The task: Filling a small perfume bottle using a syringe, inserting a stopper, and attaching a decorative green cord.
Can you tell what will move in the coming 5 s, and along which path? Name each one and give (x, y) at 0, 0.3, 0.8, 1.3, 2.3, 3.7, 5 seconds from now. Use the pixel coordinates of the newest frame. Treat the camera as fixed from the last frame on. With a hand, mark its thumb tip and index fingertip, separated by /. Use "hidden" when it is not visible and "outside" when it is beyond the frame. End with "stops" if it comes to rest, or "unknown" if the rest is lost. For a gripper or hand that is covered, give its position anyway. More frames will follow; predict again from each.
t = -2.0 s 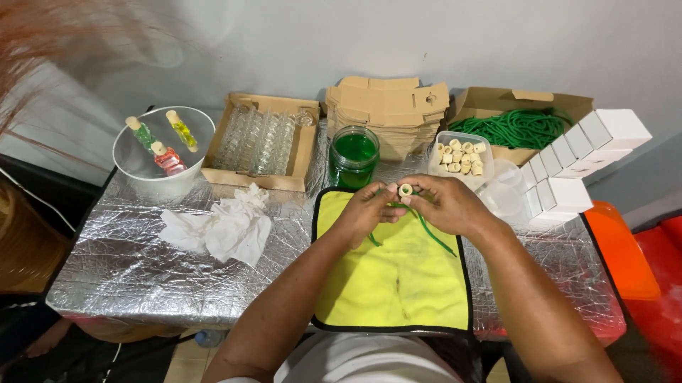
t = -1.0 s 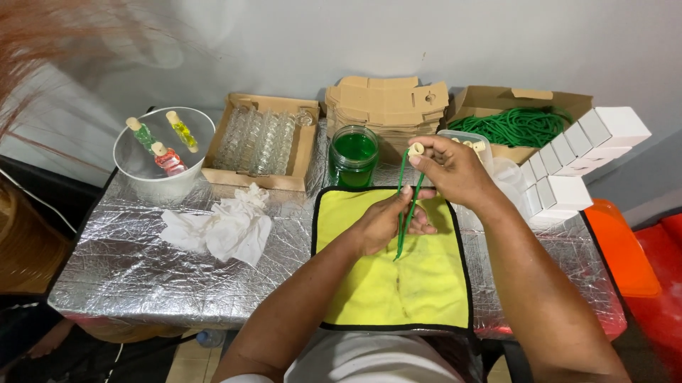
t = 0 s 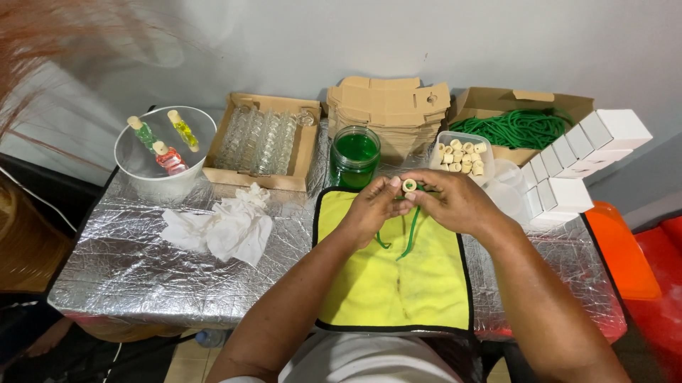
wooden bottle cap: (409, 186) (409, 186) (410, 164) (427, 139) (424, 219) stops
green cord: (413, 220) (413, 220) (409, 210) (412, 184) (395, 240) (375, 233) (375, 233)
left hand: (397, 178)/(397, 189) (393, 177)/(396, 189) (394, 163)/(432, 182) (406, 191)/(421, 196) (372, 265)/(362, 271) (390, 209)/(386, 208) (391, 212)/(387, 209)
right hand: (413, 195)/(399, 173) (414, 194)/(404, 175) (410, 180)/(403, 159) (427, 146)/(423, 128) (421, 228)/(421, 214) (443, 147)/(446, 158) (415, 172)/(446, 177)

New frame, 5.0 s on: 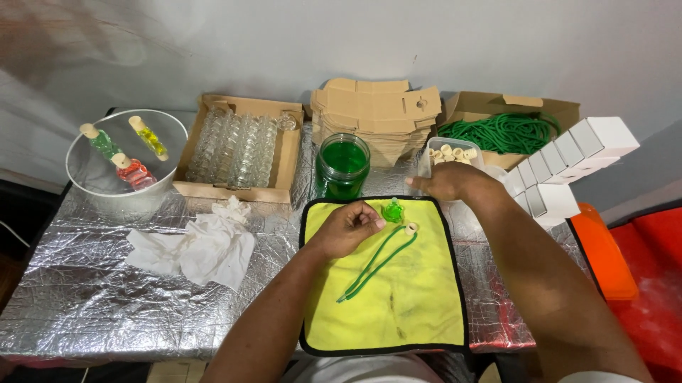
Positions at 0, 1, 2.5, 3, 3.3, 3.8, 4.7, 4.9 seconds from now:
green cord: (375, 263) (375, 263) (375, 263) (394, 240) (398, 237) stops
small wooden bead: hidden hidden (398, 238) (371, 211) (371, 211) (379, 218) (383, 227) (385, 228)
left hand: (382, 224)/(378, 221) (383, 224)/(378, 221) (398, 238)/(401, 234) (375, 215)/(373, 212) (375, 214)/(374, 213) (381, 224)/(381, 214) (387, 237)/(384, 224) (387, 237)/(384, 225)
right hand: (407, 182)/(436, 184) (421, 153)/(429, 173) (432, 200)/(396, 195) (348, 297)/(339, 279) (350, 289)/(347, 283) (398, 241)/(391, 231) (399, 233)/(396, 225) (399, 234)/(396, 225)

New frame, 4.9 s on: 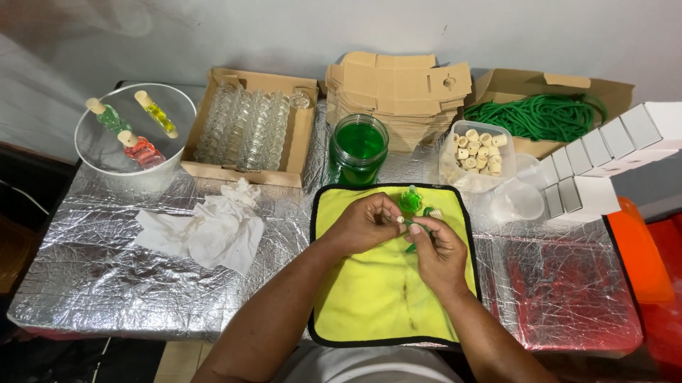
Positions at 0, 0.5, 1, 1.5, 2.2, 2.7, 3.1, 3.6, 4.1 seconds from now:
green cord: (412, 233) (411, 234) (410, 234) (409, 238) (408, 247) (408, 255) stops

